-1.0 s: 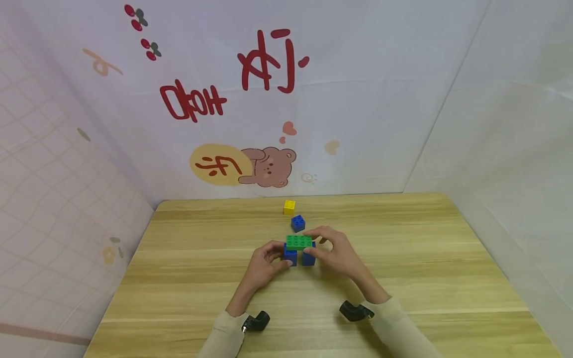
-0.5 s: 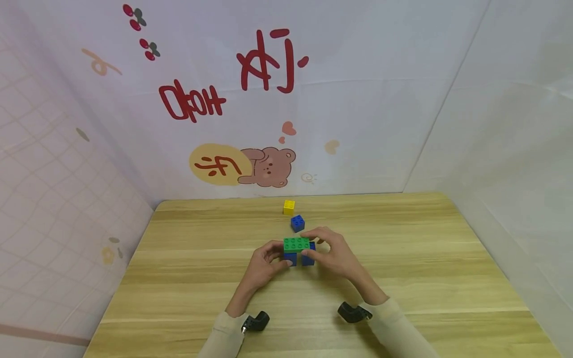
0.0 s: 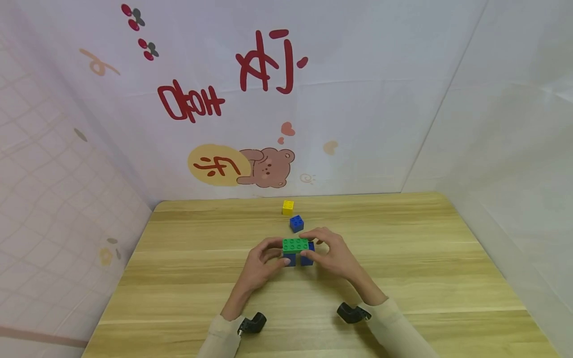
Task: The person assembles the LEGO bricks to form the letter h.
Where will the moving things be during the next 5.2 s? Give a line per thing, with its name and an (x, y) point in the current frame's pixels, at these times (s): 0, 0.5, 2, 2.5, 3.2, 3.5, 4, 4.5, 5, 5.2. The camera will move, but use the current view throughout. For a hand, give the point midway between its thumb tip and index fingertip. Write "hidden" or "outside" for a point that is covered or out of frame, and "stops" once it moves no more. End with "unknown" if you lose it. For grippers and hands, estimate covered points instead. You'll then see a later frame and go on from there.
left hand: (285, 252) (288, 250) (289, 252) (288, 253) (289, 253) (284, 251) (279, 238) (283, 229) (292, 224) (294, 223)

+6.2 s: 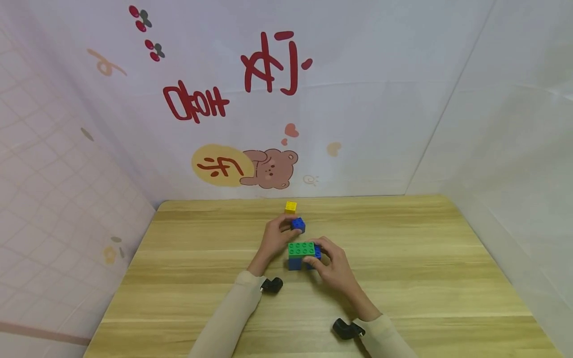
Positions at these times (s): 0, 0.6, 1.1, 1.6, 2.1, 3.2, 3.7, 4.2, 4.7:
small blue square LEGO brick: (298, 226) (295, 232) (293, 234) (286, 235) (284, 236) (286, 234) (294, 240) stops
left hand: (299, 225) (296, 232) (293, 235) (286, 234) (283, 234) (286, 234) (294, 241) stops

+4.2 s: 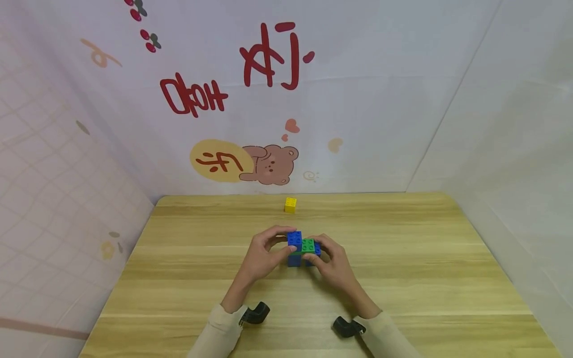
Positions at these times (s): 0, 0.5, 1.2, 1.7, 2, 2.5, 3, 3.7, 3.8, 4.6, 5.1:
green flat LEGO plate: (304, 247) (305, 247) (305, 246) (305, 246) (305, 247) (308, 246) (313, 243) (326, 234) stops
blue LEGO brick column: (295, 261) (295, 261) (294, 261) (294, 261) (294, 262) (297, 261) (300, 256) (313, 248) stops
blue LEGO brick column: (312, 260) (313, 259) (312, 260) (312, 260) (312, 261) (315, 258) (318, 253) (330, 246) stops
small blue square LEGO brick: (295, 240) (295, 240) (295, 241) (295, 240) (294, 240) (297, 239) (303, 235) (316, 227) stops
left hand: (295, 242) (295, 242) (296, 243) (296, 242) (294, 242) (297, 241) (279, 234) (266, 221) (267, 220) (284, 205) (290, 203)
right hand: (304, 251) (305, 251) (305, 251) (305, 251) (305, 250) (302, 247) (307, 243) (320, 236) stops

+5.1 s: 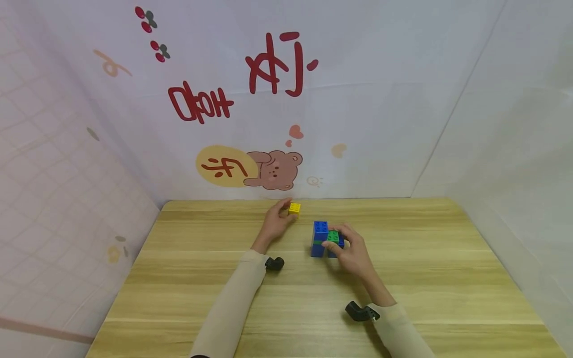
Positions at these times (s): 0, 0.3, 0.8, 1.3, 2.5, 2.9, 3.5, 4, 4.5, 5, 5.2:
yellow square LEGO brick: (295, 209) (295, 209) (293, 211) (292, 219) (285, 229) (290, 226) (306, 217) (313, 223) (317, 227) stops
left hand: (294, 207) (294, 210) (293, 213) (292, 220) (287, 228) (292, 227) (306, 218) (314, 222) (319, 225) stops

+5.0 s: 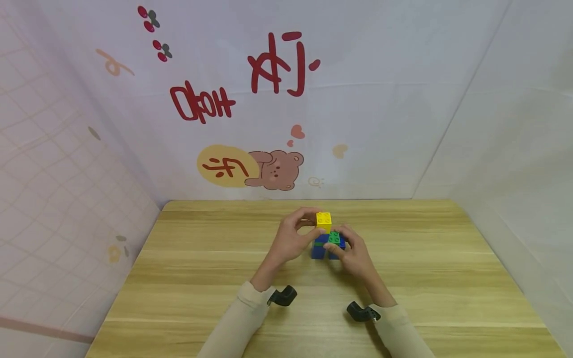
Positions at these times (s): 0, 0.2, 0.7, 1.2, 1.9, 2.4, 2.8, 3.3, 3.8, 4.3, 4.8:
green flat LEGO plate: (332, 239) (332, 238) (333, 239) (332, 239) (333, 238) (332, 239) (326, 242) (320, 244) (315, 244) (311, 244) (309, 244)
blue LEGO brick column: (319, 254) (318, 253) (319, 253) (318, 254) (318, 252) (319, 253) (313, 255) (308, 259) (306, 262) (305, 265) (303, 266)
blue LEGO brick column: (336, 253) (335, 252) (336, 252) (335, 253) (336, 251) (336, 252) (330, 255) (325, 258) (324, 261) (323, 264) (322, 266)
small blue square LEGO brick: (322, 239) (323, 238) (322, 239) (323, 239) (323, 238) (322, 238) (315, 241) (310, 242) (306, 238) (304, 234) (303, 234)
yellow square LEGO brick: (324, 222) (324, 221) (324, 222) (323, 223) (324, 221) (324, 223) (317, 225) (311, 226) (306, 221) (304, 217) (303, 218)
left hand: (323, 222) (323, 222) (324, 224) (323, 225) (322, 224) (318, 237) (312, 241) (306, 244) (302, 244) stops

